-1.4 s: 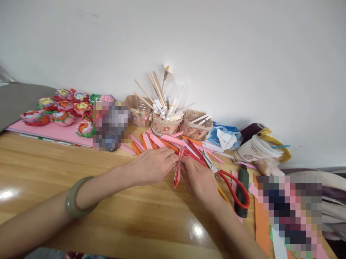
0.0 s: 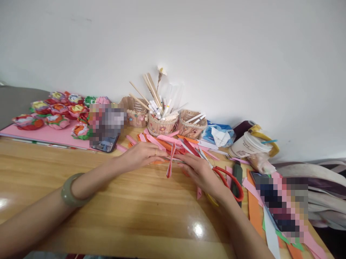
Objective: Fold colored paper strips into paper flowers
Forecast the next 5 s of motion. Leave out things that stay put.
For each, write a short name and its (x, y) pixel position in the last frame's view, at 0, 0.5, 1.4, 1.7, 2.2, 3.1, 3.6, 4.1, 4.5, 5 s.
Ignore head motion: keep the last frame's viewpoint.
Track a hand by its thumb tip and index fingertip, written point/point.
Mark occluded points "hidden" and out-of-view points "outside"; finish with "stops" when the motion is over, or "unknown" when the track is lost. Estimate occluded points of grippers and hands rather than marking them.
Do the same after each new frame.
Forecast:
white and red folded paper flower: (171, 160) (171, 164) (166, 183) (165, 181) (162, 166) (161, 168) (158, 179) (160, 178) (163, 172) (162, 175)
left hand: (162, 158)/(168, 157) (157, 168)/(168, 163) (167, 174)/(168, 169) (169, 173)/(168, 171) (166, 166)/(163, 157) (161, 167)/(156, 168) (163, 174)/(157, 172) (163, 172)/(160, 169) (162, 171)/(161, 172) (162, 171)/(163, 172)
right hand: (180, 164)/(172, 159) (181, 170)/(169, 163) (171, 172)/(173, 175) (168, 168)/(172, 171) (166, 162)/(165, 157) (164, 166)/(166, 166) (163, 173)/(169, 172) (164, 172)/(168, 170) (168, 173)/(165, 176) (167, 173)/(166, 175)

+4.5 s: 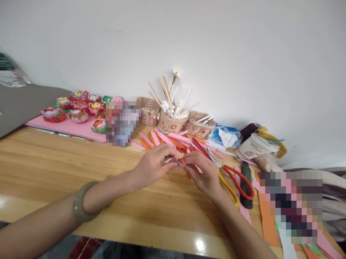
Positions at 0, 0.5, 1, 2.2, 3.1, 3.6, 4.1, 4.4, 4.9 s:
white and red folded paper flower: (179, 163) (177, 166) (178, 168) (174, 169) (174, 170) (177, 156) (176, 158) (174, 158) (170, 151)
left hand: (178, 162)/(177, 163) (177, 163)/(179, 163) (178, 164)/(175, 162) (175, 163)/(173, 158) (175, 160)/(173, 163) (175, 154)/(177, 155) (174, 153)/(175, 157) (171, 149)/(172, 154) (169, 142)/(168, 147)
right hand: (183, 164)/(181, 167) (182, 165)/(181, 166) (180, 162)/(182, 164) (178, 161)/(177, 162) (179, 161)/(179, 165) (182, 163)/(180, 152) (179, 160)/(179, 161) (180, 161)/(179, 163) (186, 166)/(182, 168)

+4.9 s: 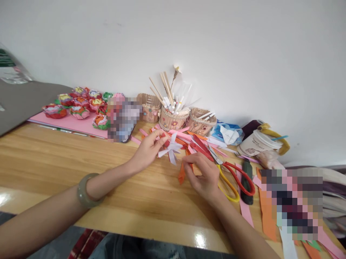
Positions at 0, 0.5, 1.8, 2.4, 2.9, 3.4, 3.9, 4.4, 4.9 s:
white and red folded paper flower: (171, 147) (176, 165) (179, 157) (179, 158) (181, 160) (182, 161) (181, 169) (178, 168) (179, 164)
left hand: (170, 138)/(170, 143) (178, 152)/(177, 154) (175, 154)/(179, 152) (178, 155)/(178, 154) (177, 157)/(179, 158) (177, 157)/(179, 158) (180, 162)/(177, 159) (178, 159)/(178, 159) (178, 157)/(177, 157)
right hand: (187, 162)/(183, 163) (182, 156)/(178, 154) (182, 155)/(181, 154) (182, 157)/(181, 156) (183, 160)/(181, 157) (184, 160)/(185, 160) (182, 162)/(187, 164) (183, 161)/(181, 164) (184, 158)/(184, 159)

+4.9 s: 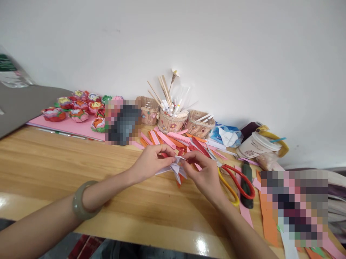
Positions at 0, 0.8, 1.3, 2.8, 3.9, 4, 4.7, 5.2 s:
white and red folded paper flower: (177, 166) (175, 161) (176, 159) (176, 162) (175, 167) stops
left hand: (176, 160)/(174, 159) (176, 153)/(175, 152) (172, 152)/(171, 153) (176, 157)/(175, 153) (176, 162)/(174, 158) stops
right hand: (182, 161)/(181, 161) (185, 163)/(180, 159) (175, 161)/(180, 170) (178, 158)/(178, 155) (180, 160)/(182, 164) (179, 161)/(181, 164) (178, 161)/(180, 162) (177, 163)/(178, 163)

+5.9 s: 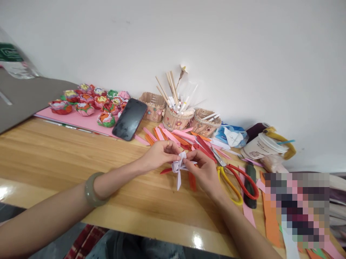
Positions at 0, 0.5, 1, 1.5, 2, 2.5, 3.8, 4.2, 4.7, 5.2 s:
white and red folded paper flower: (179, 164) (181, 164) (182, 164) (182, 155) (179, 156) (180, 157) (182, 163) stops
left hand: (184, 160)/(180, 155) (183, 158)/(181, 156) (181, 154)/(182, 154) (180, 152)/(184, 152) (175, 148)/(177, 151) (175, 148)/(175, 153) (184, 157)/(183, 151) (182, 157)/(185, 154) stops
right hand: (183, 159)/(184, 161) (188, 160)/(186, 162) (187, 160)/(188, 163) (188, 154)/(187, 163) (180, 159)/(185, 169) (181, 164)/(184, 173) (188, 156)/(186, 152) (188, 159)/(185, 153) (190, 160)/(188, 158) (190, 163)/(187, 164)

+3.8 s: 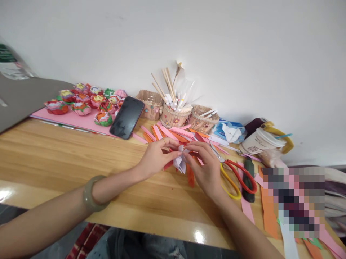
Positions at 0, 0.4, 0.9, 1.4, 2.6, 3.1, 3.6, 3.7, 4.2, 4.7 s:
white and red folded paper flower: (180, 159) (178, 158) (179, 158) (178, 160) (178, 162) (178, 168) stops
left hand: (181, 153)/(180, 148) (179, 153)/(182, 150) (179, 154)/(182, 154) (179, 155)/(182, 155) (180, 158)/(178, 157) (181, 158)/(179, 159) (180, 160)/(178, 162) (180, 161)/(178, 162) (179, 163)/(178, 159) (179, 159)/(177, 158)
right hand: (186, 153)/(183, 149) (186, 156)/(183, 150) (187, 156)/(185, 154) (187, 159)/(185, 160) (183, 158)/(185, 160) (182, 157)/(183, 157) (179, 164)/(181, 161) (179, 164)/(180, 161) (179, 162)/(180, 160) (182, 159)/(182, 161)

